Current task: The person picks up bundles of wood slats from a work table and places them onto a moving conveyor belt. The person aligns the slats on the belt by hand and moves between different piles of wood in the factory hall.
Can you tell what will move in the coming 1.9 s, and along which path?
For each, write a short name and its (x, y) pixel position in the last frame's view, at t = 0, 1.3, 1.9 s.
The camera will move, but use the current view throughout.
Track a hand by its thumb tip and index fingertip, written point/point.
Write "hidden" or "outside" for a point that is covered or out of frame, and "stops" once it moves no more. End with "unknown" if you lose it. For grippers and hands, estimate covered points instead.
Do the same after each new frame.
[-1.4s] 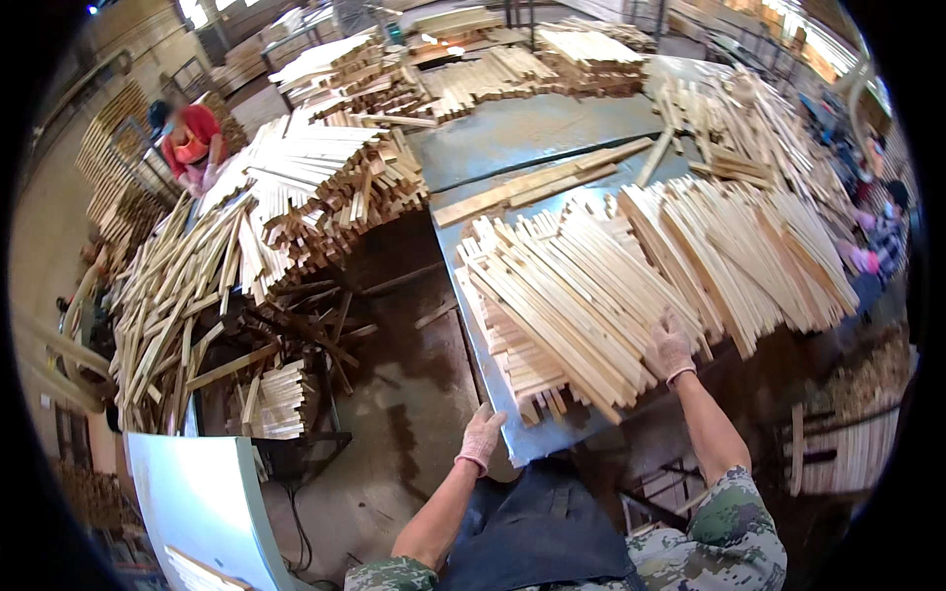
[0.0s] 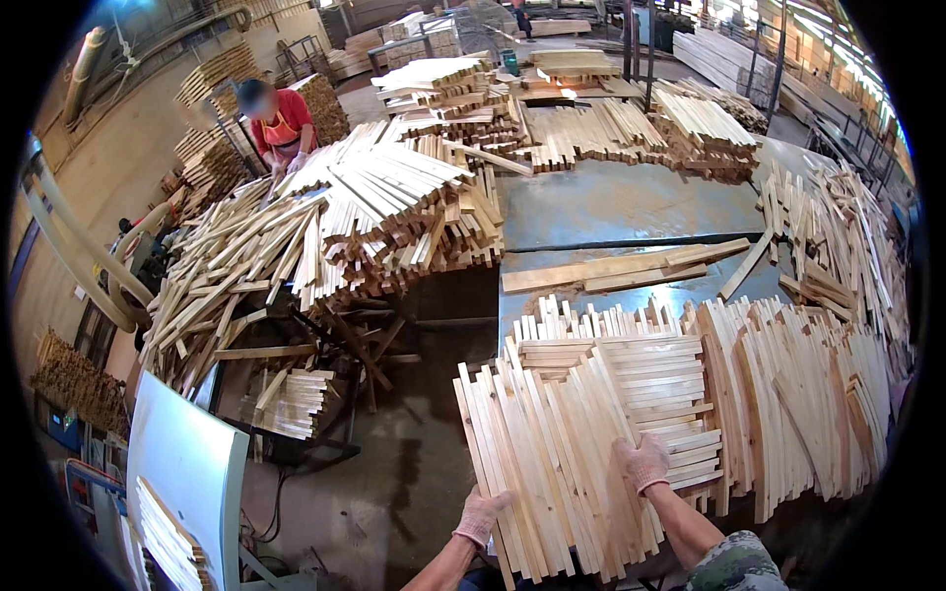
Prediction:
bundle of wood slats: (559, 465) (224, 488) (200, 464)
left hand: (513, 492)/(499, 483) (213, 528)/(215, 523) (178, 485)/(191, 503)
right hand: (620, 441)/(640, 446) (235, 430)/(261, 425) (197, 421)/(212, 406)

